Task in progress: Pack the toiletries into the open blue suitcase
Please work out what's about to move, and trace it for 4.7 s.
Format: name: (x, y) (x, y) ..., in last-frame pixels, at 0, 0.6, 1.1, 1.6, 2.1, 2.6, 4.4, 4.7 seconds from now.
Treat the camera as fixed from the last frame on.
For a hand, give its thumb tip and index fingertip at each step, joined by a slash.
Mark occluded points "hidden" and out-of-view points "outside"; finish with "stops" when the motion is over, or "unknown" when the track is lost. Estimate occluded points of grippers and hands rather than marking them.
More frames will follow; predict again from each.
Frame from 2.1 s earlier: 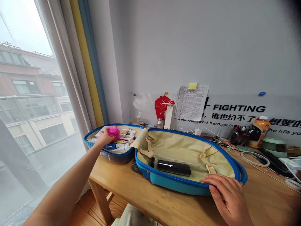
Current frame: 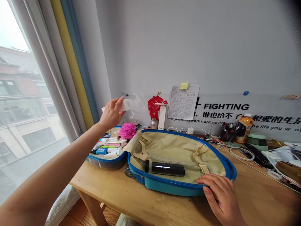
long white printed box: (119, 106) (174, 148) (173, 169) (162, 166) stops
small white and blue box: (92, 139) (92, 139) (92, 139) (92, 139) (92, 138) (92, 137) (201, 177) (198, 177)
left hand: (123, 112)/(122, 99) (178, 154)/(181, 140) (181, 172)/(181, 163) (159, 138)/(163, 135) (96, 137)/(98, 131) (97, 139)/(97, 134) (203, 179)/(208, 178) (202, 172)/(206, 165)

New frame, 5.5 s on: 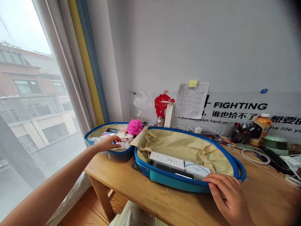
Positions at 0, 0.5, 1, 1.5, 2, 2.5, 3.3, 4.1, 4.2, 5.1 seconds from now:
slim pink toothbrush: hidden hidden (123, 134) (124, 129) (170, 146) hidden hidden hidden hidden hidden
slim yellow-green toothbrush: hidden hidden hidden hidden hidden hidden (125, 133) (143, 128) (157, 135) (160, 153)
left hand: (122, 143)/(121, 142) (117, 140)/(122, 138) (119, 141)/(119, 138) (120, 129)/(123, 129) (166, 146)/(167, 144) (164, 153)/(164, 151) (129, 133)/(128, 132) (141, 131)/(143, 128) (154, 137)/(157, 134) (166, 156)/(166, 153)

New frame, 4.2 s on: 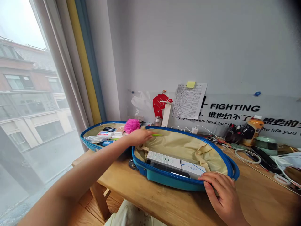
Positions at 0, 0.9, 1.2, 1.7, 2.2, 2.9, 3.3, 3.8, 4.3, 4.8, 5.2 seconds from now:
slim yellow-green toothbrush: (154, 135) (158, 153) (154, 151) (154, 151) (154, 151) (154, 151) (154, 151) hidden hidden hidden hidden
slim bright green toothbrush: hidden (118, 139) (118, 139) (118, 139) (119, 139) (119, 124) (161, 144) (158, 152) (156, 151) stops
left hand: (152, 136)/(155, 134) (163, 155)/(163, 152) (155, 131)/(162, 130) (118, 130)/(118, 130) (117, 141)/(117, 139) (117, 127)/(119, 126) (157, 143)/(159, 143) (162, 155)/(163, 152) (152, 132)/(159, 129) (119, 139)/(119, 138) (115, 145)/(121, 142)

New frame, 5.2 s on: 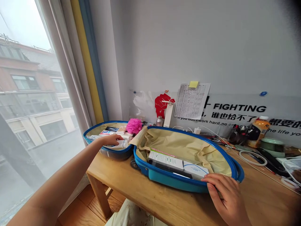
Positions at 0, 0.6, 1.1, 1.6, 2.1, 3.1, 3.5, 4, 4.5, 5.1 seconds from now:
white tube with green label: (126, 136) (126, 136) (127, 137) (126, 130) (165, 143) (160, 149) stops
slim beige tube: hidden hidden hidden hidden hidden (125, 136) (125, 136) (124, 136) (125, 135) (156, 131)
left hand: (117, 144)/(123, 141) (123, 139)/(124, 135) (126, 139)/(125, 137) (123, 135)/(125, 130) (161, 146)/(163, 140) (161, 143)/(162, 140) (128, 121)/(127, 119) (124, 138)/(125, 134) (126, 138)/(126, 135) (153, 135)/(154, 130)

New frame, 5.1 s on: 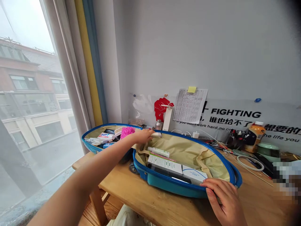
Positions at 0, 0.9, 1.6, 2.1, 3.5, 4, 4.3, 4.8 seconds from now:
slim beige tube: (155, 134) (157, 147) stops
left hand: (152, 139)/(153, 134) (157, 149)/(157, 147) (135, 133)/(137, 132) (117, 147)/(121, 144) (154, 152)/(154, 149) (152, 139)/(156, 136) (130, 142)/(130, 139) (119, 152)/(122, 148)

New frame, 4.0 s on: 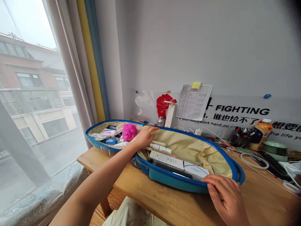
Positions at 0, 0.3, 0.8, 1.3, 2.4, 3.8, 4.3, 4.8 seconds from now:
pink bath pouf: (129, 132) (129, 132) (129, 132) (129, 132) (129, 132) (136, 114) (206, 151) (200, 152)
small white bottle: (121, 144) (122, 144) (124, 144) (137, 128) (157, 142) stops
left hand: (153, 135)/(158, 132) (132, 138)/(133, 135) (122, 148)/(125, 144) (138, 132)/(140, 128) (160, 133)/(162, 133) (132, 120)/(131, 113) (199, 154)/(201, 143) (190, 152)/(198, 137)

